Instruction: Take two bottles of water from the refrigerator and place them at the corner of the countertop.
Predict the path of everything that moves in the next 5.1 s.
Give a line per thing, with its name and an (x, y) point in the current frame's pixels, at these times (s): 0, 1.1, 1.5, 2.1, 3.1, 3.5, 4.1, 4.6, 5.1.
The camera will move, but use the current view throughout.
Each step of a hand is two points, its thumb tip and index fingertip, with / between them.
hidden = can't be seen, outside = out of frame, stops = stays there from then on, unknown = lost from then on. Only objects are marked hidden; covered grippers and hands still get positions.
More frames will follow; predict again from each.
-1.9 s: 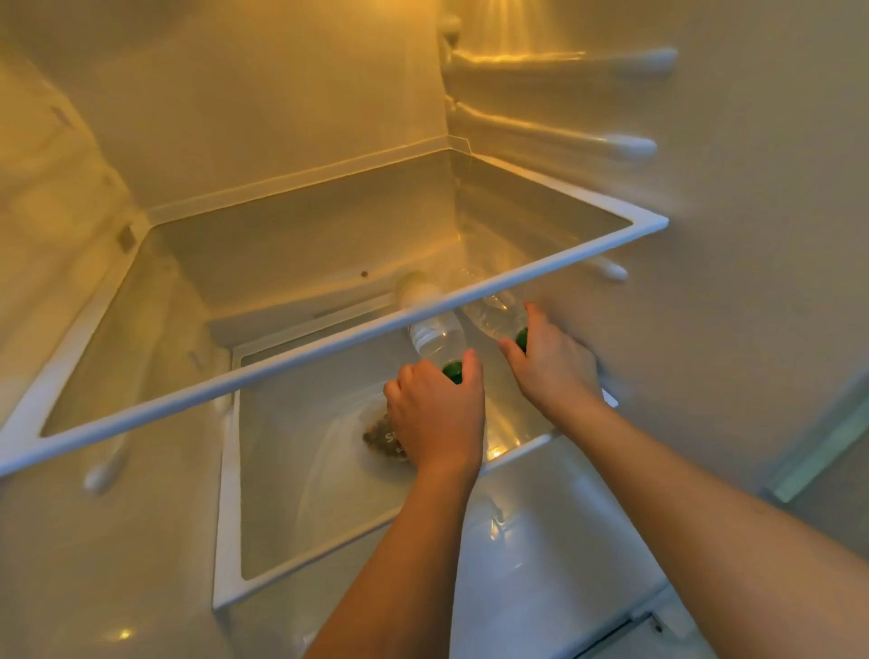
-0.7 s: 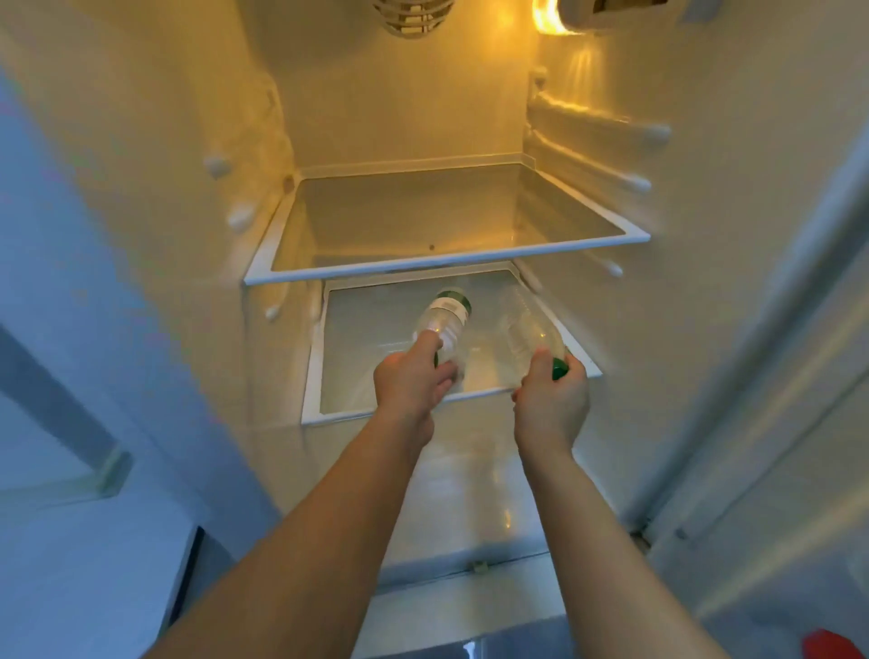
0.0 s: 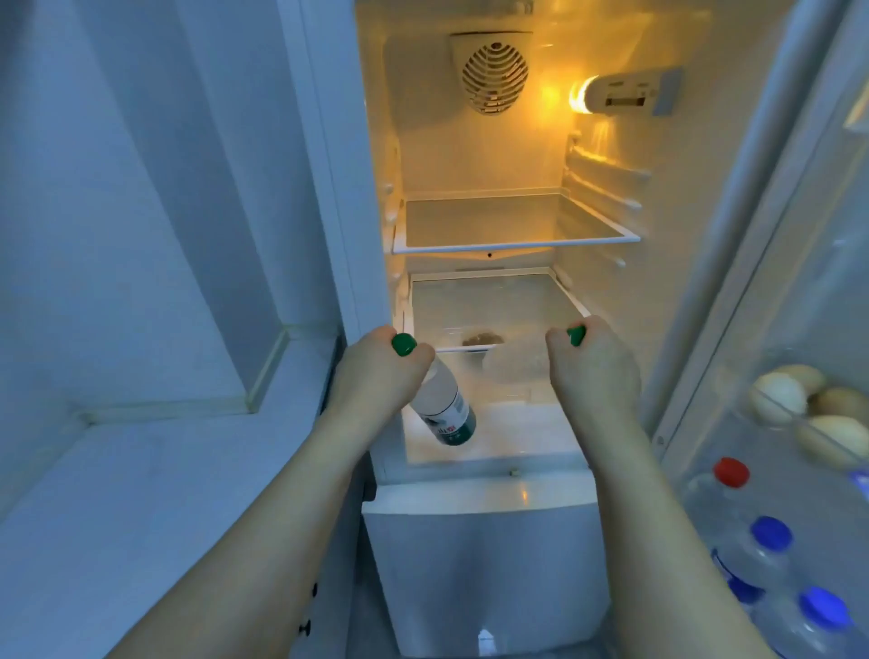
green-capped water bottle with white and green label: (439, 399) (196, 654) outside hidden hidden hidden hidden hidden hidden
green-capped clear water bottle without label: (523, 357) (299, 572) outside hidden hidden hidden hidden hidden hidden
left hand: (423, 348)/(400, 363) (139, 602)/(106, 627) outside unknown
right hand: (564, 327)/(569, 345) (265, 528)/(288, 511) outside unknown

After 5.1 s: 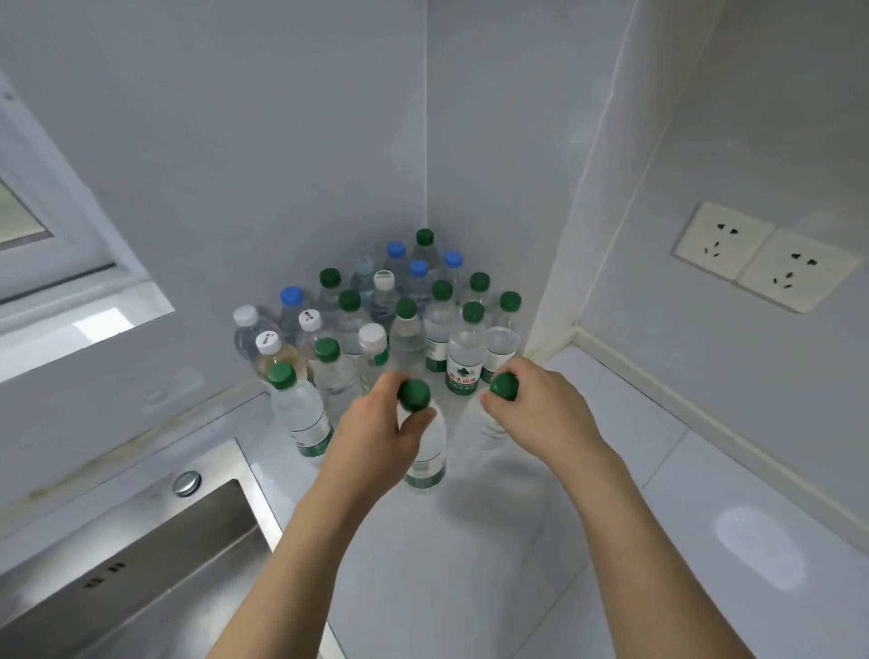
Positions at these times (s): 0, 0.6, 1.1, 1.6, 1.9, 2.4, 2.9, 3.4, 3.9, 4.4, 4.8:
green-capped water bottle with white and green label: (424, 439) (399, 394) (402, 377) (401, 378) (402, 394) (419, 415) (419, 415) (419, 415) hidden hidden hidden
green-capped clear water bottle without label: (483, 425) (437, 369) (428, 353) (425, 354) (424, 363) (424, 363) (424, 363) hidden hidden hidden hidden
left hand: (430, 404)/(413, 392) (401, 368)/(386, 354) (403, 361)/(389, 350) (402, 360)/(388, 351) (406, 356)/(386, 341) (593, 397)/(590, 349) (739, 430)/(740, 377) outside outside unknown
right hand: (489, 390)/(501, 386) (432, 347)/(437, 337) (420, 329)/(430, 326) (414, 335)/(430, 331) (454, 363)/(471, 328) (652, 440)/(676, 388) (809, 506)/(838, 454) outside outside unknown

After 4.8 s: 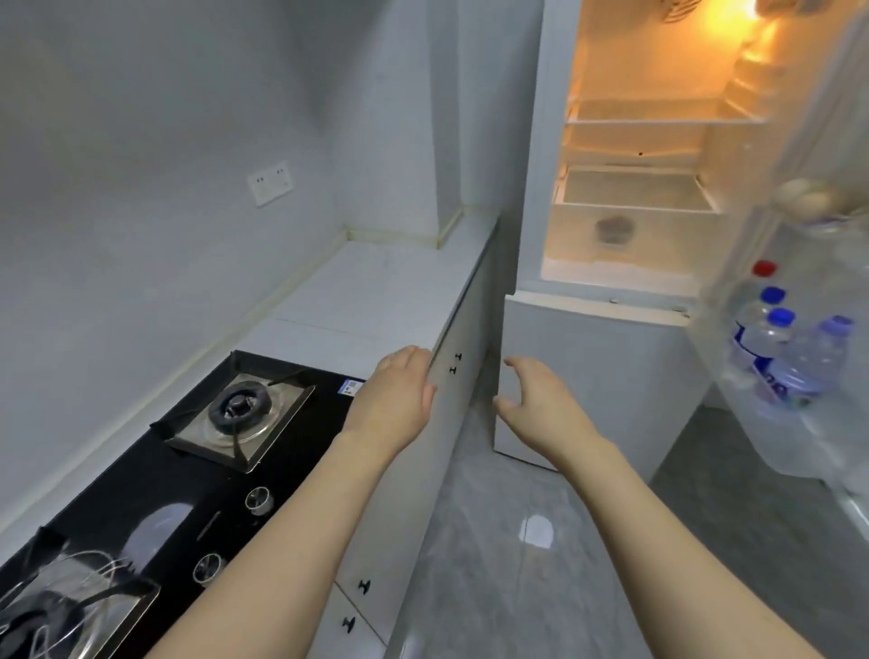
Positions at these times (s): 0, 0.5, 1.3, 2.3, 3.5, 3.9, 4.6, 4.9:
red-capped clear water bottle: (747, 292) (747, 292) (747, 292) (747, 292) (708, 248) (615, 251) (445, 325) (362, 377)
small blue-capped water bottle with blue label: (754, 321) (754, 321) (754, 321) (755, 327) (755, 276) (665, 257) (471, 309) (388, 353)
left hand: (430, 378)/(426, 354) (519, 308)/(515, 297) (610, 246)/(609, 235) (766, 261)/(771, 255) (710, 224)/(705, 215) (620, 223)/(615, 215) (445, 298)/(432, 295) (359, 348)/(339, 348)
right hand: (499, 394)/(508, 355) (580, 331)/(590, 308) (682, 265)/(695, 251) (779, 286)/(789, 287) (765, 249)/(779, 251) (677, 232)/(684, 229) (483, 278)/(484, 277) (394, 321)/(395, 315)

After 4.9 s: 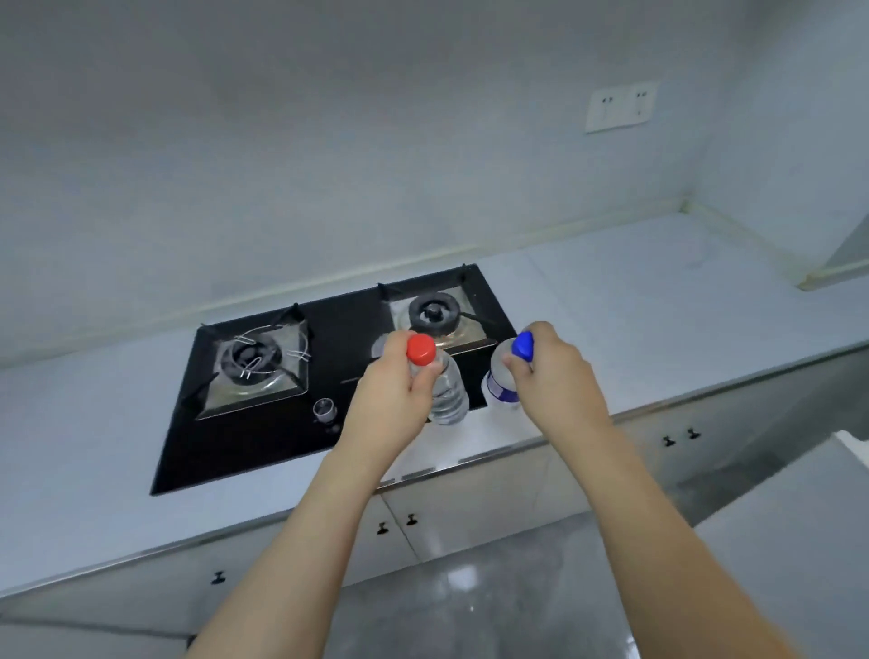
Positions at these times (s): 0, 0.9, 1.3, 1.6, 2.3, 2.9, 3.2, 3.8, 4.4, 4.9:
red-capped clear water bottle: (440, 383) outside outside outside outside outside outside outside outside outside
small blue-capped water bottle with blue label: (506, 374) (12, 470) outside outside outside outside outside outside outside outside
left hand: (439, 357)/(425, 341) outside outside outside outside outside outside outside outside outside
right hand: (516, 351)/(525, 345) outside/(15, 422) outside outside outside outside outside outside outside outside

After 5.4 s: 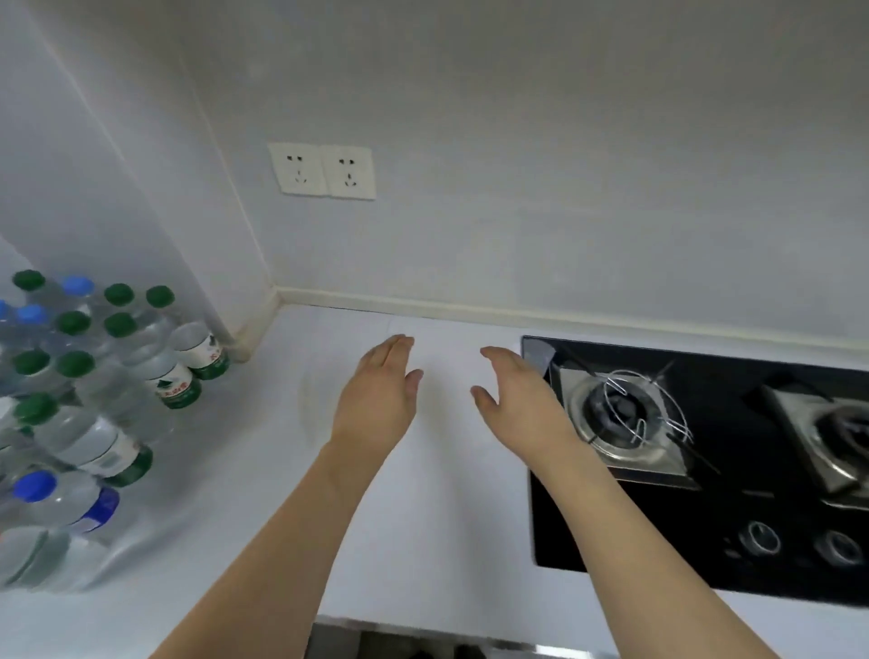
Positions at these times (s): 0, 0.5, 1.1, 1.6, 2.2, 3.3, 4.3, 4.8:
left hand: (414, 365)/(404, 334) (614, 399)/(617, 360) outside outside outside unknown
right hand: (477, 383)/(484, 345) (692, 450)/(700, 413) outside outside unknown

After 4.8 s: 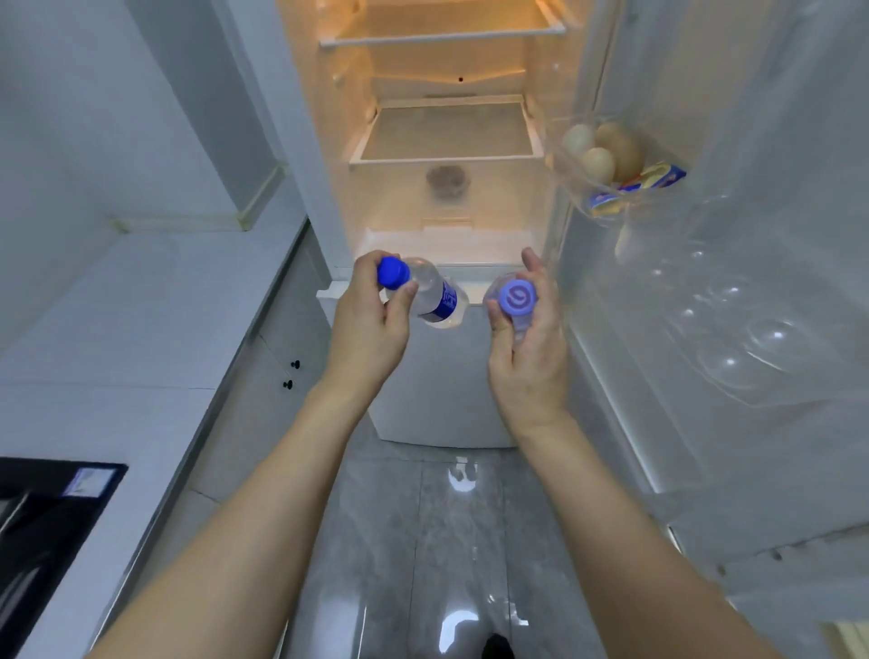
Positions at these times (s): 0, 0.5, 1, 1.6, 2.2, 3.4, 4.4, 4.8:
small blue-capped water bottle with blue label: (426, 294) (198, 367) outside outside outside hidden hidden hidden
purple-tinted water bottle with purple cap: (509, 304) (205, 349) outside outside outside hidden hidden hidden
left hand: (407, 280)/(395, 260) (137, 353)/(123, 339) outside outside unknown
right hand: (499, 301)/(528, 262) (238, 324)/(258, 281) outside outside outside unknown

